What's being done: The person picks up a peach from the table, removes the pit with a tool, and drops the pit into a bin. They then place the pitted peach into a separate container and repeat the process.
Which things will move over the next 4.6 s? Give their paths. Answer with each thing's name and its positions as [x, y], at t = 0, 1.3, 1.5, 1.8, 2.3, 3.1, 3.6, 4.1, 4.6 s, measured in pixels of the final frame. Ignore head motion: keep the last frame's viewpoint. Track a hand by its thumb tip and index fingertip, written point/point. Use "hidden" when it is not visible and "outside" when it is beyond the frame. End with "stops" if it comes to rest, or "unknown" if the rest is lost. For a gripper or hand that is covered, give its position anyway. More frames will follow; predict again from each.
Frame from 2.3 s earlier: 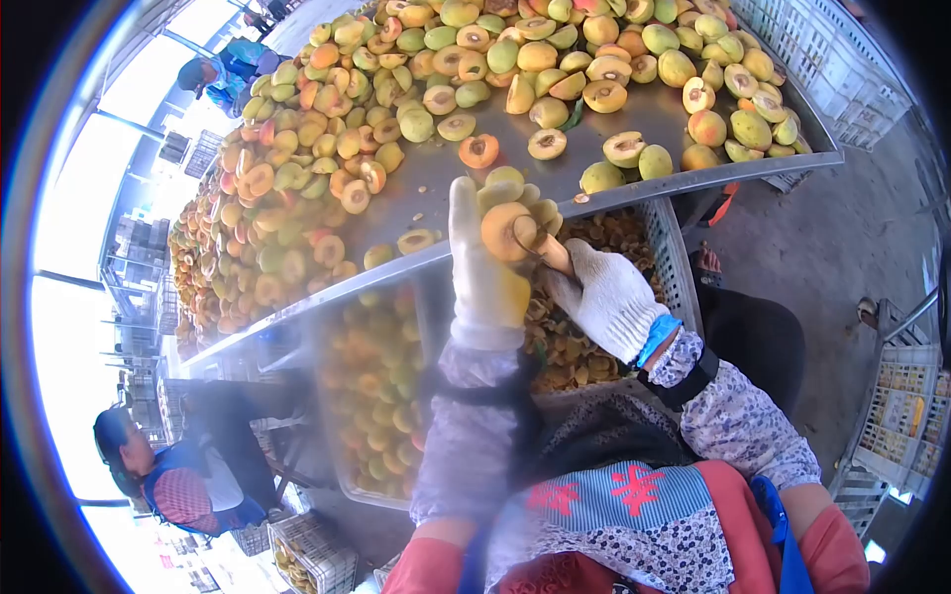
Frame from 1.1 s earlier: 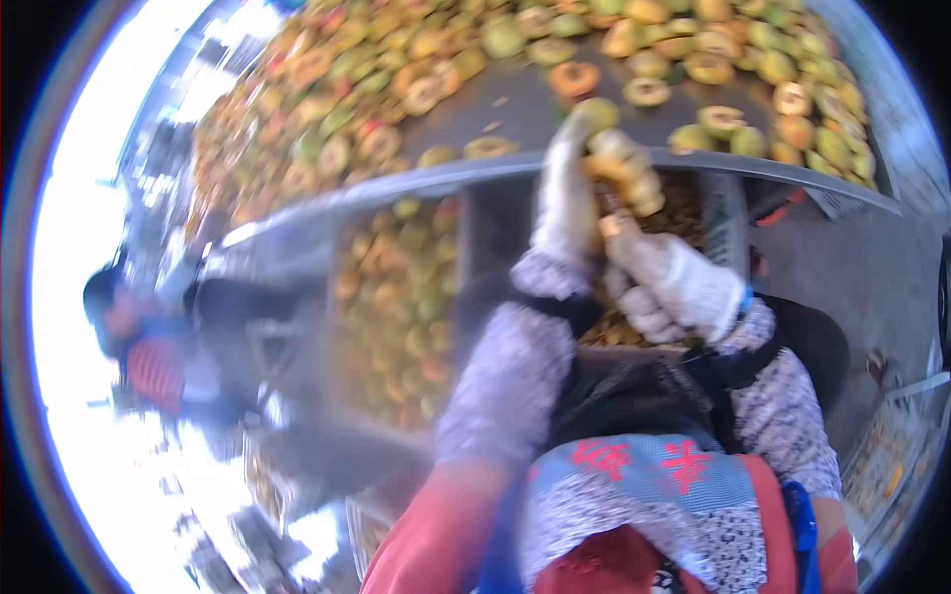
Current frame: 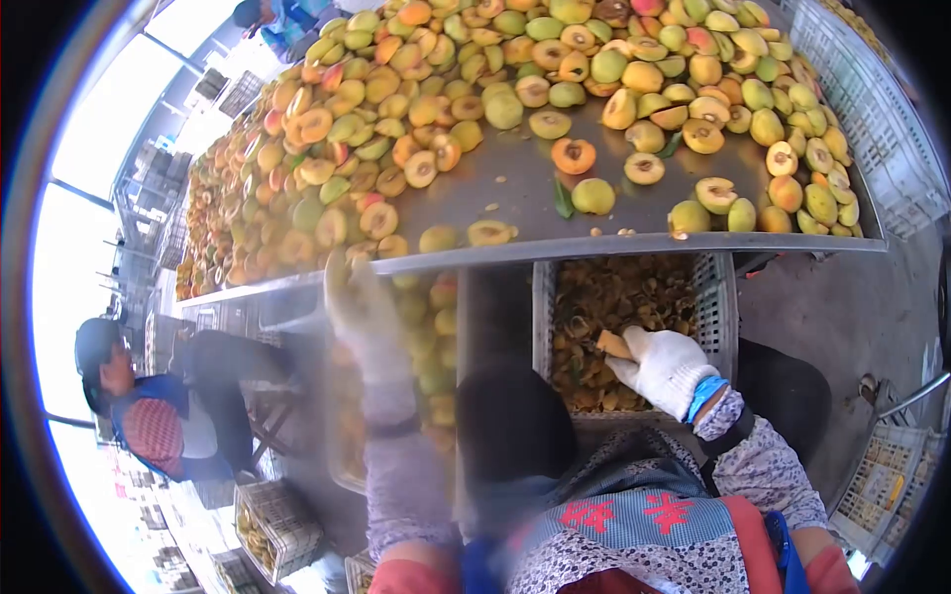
wooden-handled pitting tool: [611, 343] [619, 284] [618, 295] [617, 300] [617, 294] [618, 317] [627, 320] [616, 326] [630, 345]
deep orange peach half: [574, 154] [609, 254] [602, 260] [612, 267] [609, 268] [626, 286] [618, 285] [613, 281] [399, 326]
left hand: [363, 265]/[345, 253] [577, 206]/[607, 221] [570, 215]/[601, 226] [584, 223]/[615, 240] [582, 225]/[613, 242] [613, 237]/[635, 260] [594, 222]/[622, 253] [584, 219]/[616, 244] [380, 297]/[395, 301]
right hand: [612, 360]/[633, 351] [616, 311]/[624, 316] [609, 320]/[610, 326] [608, 328]/[605, 329] [620, 319]/[637, 314] [607, 339]/[606, 342] [620, 333]/[629, 383] [613, 340]/[621, 375] [630, 359]/[647, 348]

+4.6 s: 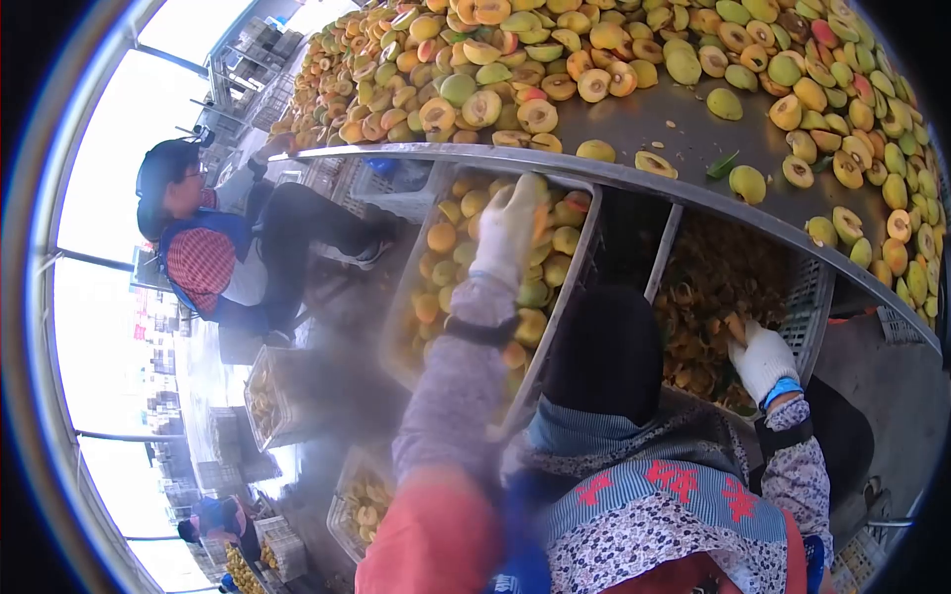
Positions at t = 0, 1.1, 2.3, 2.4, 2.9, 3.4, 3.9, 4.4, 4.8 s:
wooden-handled pitting tool: [736, 327] [747, 305] [784, 273] [781, 276] [781, 291] [779, 297] [778, 296] [771, 322] [768, 318]
green peach half: [724, 104] [724, 104] [785, 235] [782, 242] [785, 248] [799, 263] [782, 260] [780, 283] [774, 283]
left hand: [531, 183]/[538, 194] [630, 121]/[617, 107] [810, 206]/[801, 204] [811, 213]/[800, 214] [812, 211]/[801, 236] [834, 235]/[823, 242] [811, 202]/[817, 238] [787, 220]/[798, 270] [765, 219]/[790, 273]
right hand: [732, 340]/[747, 337] [744, 324]/[757, 327] [777, 292]/[779, 305] [776, 298]/[779, 309] [769, 311]/[757, 310] [771, 316]/[757, 311] [775, 322]/[766, 319] [762, 329]/[757, 367] [762, 339]/[745, 370]

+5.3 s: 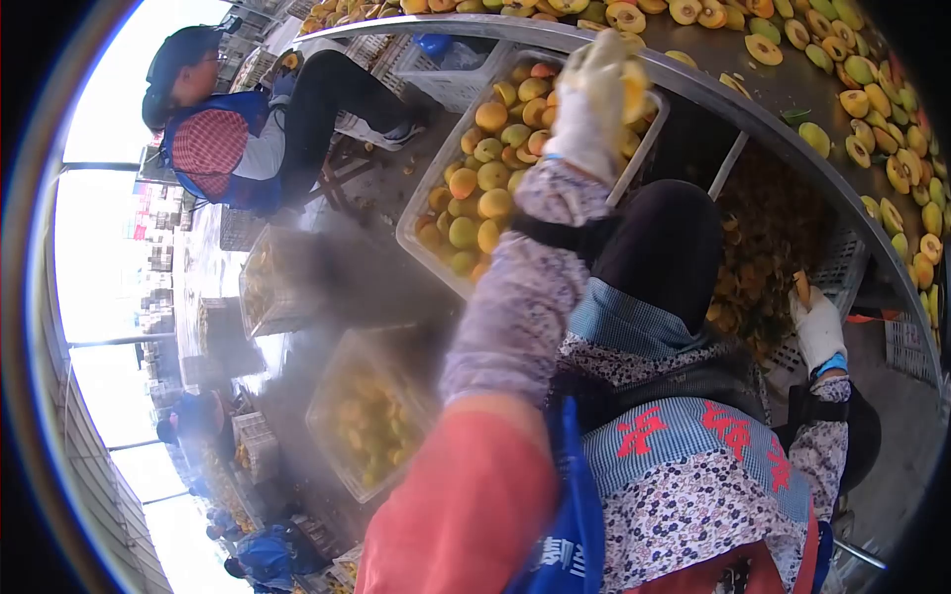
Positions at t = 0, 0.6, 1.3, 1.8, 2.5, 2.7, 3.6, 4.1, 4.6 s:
wooden-handled pitting tool: [802, 287] [788, 279] [833, 271] [855, 224] [827, 217] [820, 218] [807, 225] [827, 239] [795, 272]
pale yellow-green peach half: [762, 49] [762, 49] [772, 68] [862, 197] [839, 183] [837, 189] [829, 194] [840, 206] hidden
left hand: [610, 34]/[632, 46] [447, 200]/[428, 199] [788, 71]/[773, 56] [880, 157]/[868, 164] [838, 131]/[852, 158] [839, 133]/[851, 162] [829, 134]/[841, 177] [843, 143]/[852, 189] [652, 96]/[655, 85]
right hand: [794, 295]/[801, 296] [782, 290]/[791, 299] [832, 288]/[833, 292] [848, 243]/[849, 253] [824, 237]/[823, 248] [819, 239]/[819, 248] [800, 245]/[791, 247] [819, 253]/[806, 291] [791, 282]/[798, 291]

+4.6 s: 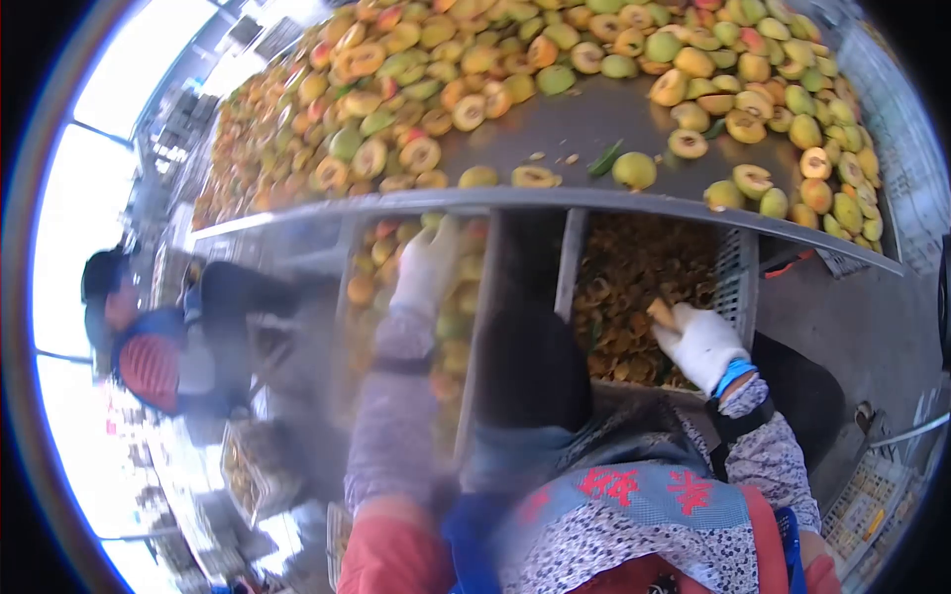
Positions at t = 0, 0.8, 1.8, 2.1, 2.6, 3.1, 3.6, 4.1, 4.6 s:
wooden-handled pitting tool: [661, 313] [664, 307] [679, 240] [670, 250] [667, 264] [665, 261] [665, 275] [669, 297] [658, 306]
golden peach half: [470, 111] [475, 90] [645, 204] [645, 219] [645, 231] [642, 230] [651, 240] [664, 257] [638, 222]
left hand: [455, 237]/[456, 223] [512, 95]/[509, 60] [646, 150]/[681, 180] [638, 156]/[685, 187] [649, 175]/[684, 209] [640, 184]/[675, 201] [673, 188]/[693, 216] [680, 200]/[691, 246] [602, 166]/[639, 185]
right hand: [658, 328]/[675, 326] [665, 327]/[683, 322] [677, 264]/[686, 263] [668, 270]/[677, 277] [659, 287]/[651, 294] [662, 282]/[659, 289] [656, 295]/[645, 303] [659, 305]/[665, 350] [648, 324]/[650, 326]

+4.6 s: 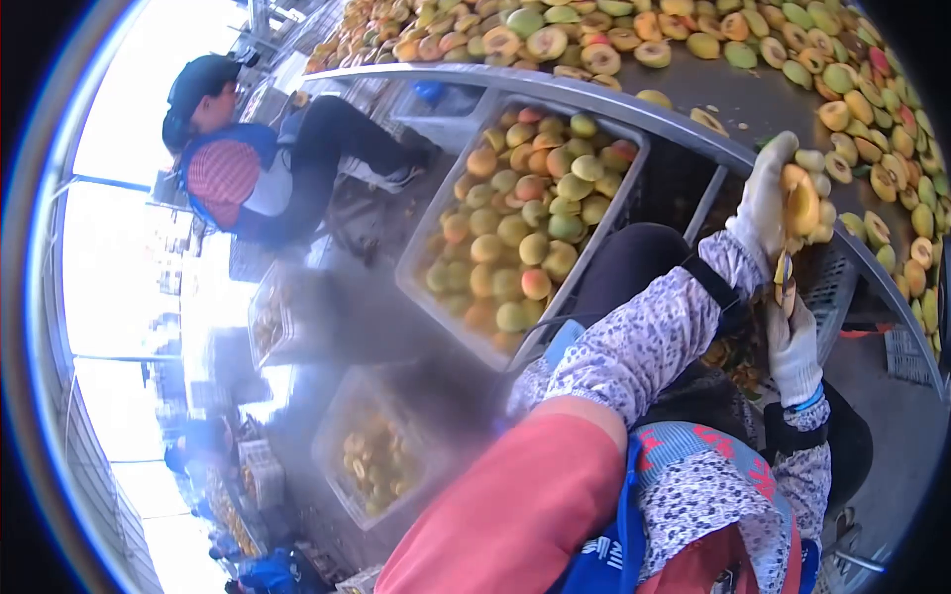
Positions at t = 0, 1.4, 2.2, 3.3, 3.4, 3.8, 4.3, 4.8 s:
wooden-handled pitting tool: [785, 285] [649, 231] [761, 326] [863, 269] [873, 260] [869, 234] [832, 222] [814, 234]
golden peach half: [798, 200] [628, 181] hidden hidden hidden hidden hidden hidden
yellow peach half: [834, 114] [834, 114] [834, 114] [829, 120] [845, 140] [822, 187] [829, 189] [814, 202]
left hand: [790, 138]/[814, 169] [569, 109]/[641, 128] [438, 241]/[416, 231] [849, 102]/[844, 110] [862, 117]/[864, 140] [840, 156]/[846, 181] [835, 137]/[843, 154] [824, 147]/[842, 178]
right hand: [773, 296]/[769, 300] [637, 264]/[655, 252] [747, 343]/[762, 341] [858, 286]/[860, 285] [867, 273]/[867, 269] [858, 248]/[855, 237] [821, 239]/[818, 242] [808, 252]/[814, 261]

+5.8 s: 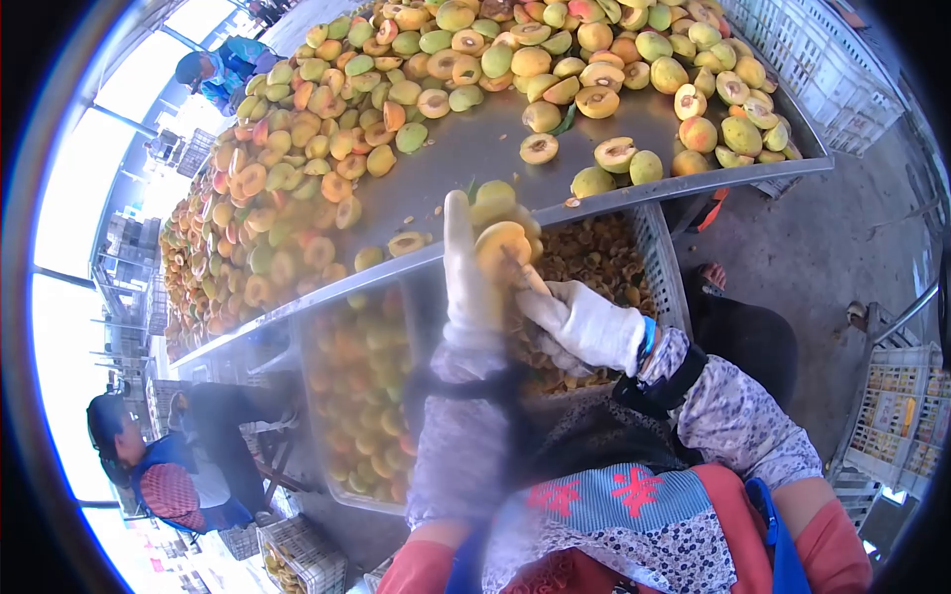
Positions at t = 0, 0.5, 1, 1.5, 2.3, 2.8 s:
wooden-handled pitting tool: [529, 278] [529, 298] [521, 294] [554, 290] [575, 316] [576, 300]
yellow peach half: [502, 249] [514, 267] [495, 277] [475, 313] hidden hidden
left hand: [471, 201]/[517, 211] [490, 205]/[526, 235] [478, 213]/[519, 222] [457, 221]/[514, 238] [336, 444]/[331, 439] [387, 469]/[366, 467]
right hand: [521, 297]/[525, 320] [515, 319]/[537, 344] [531, 301]/[543, 340] [547, 318]/[545, 294] [576, 335]/[593, 325] [579, 318]/[592, 307]

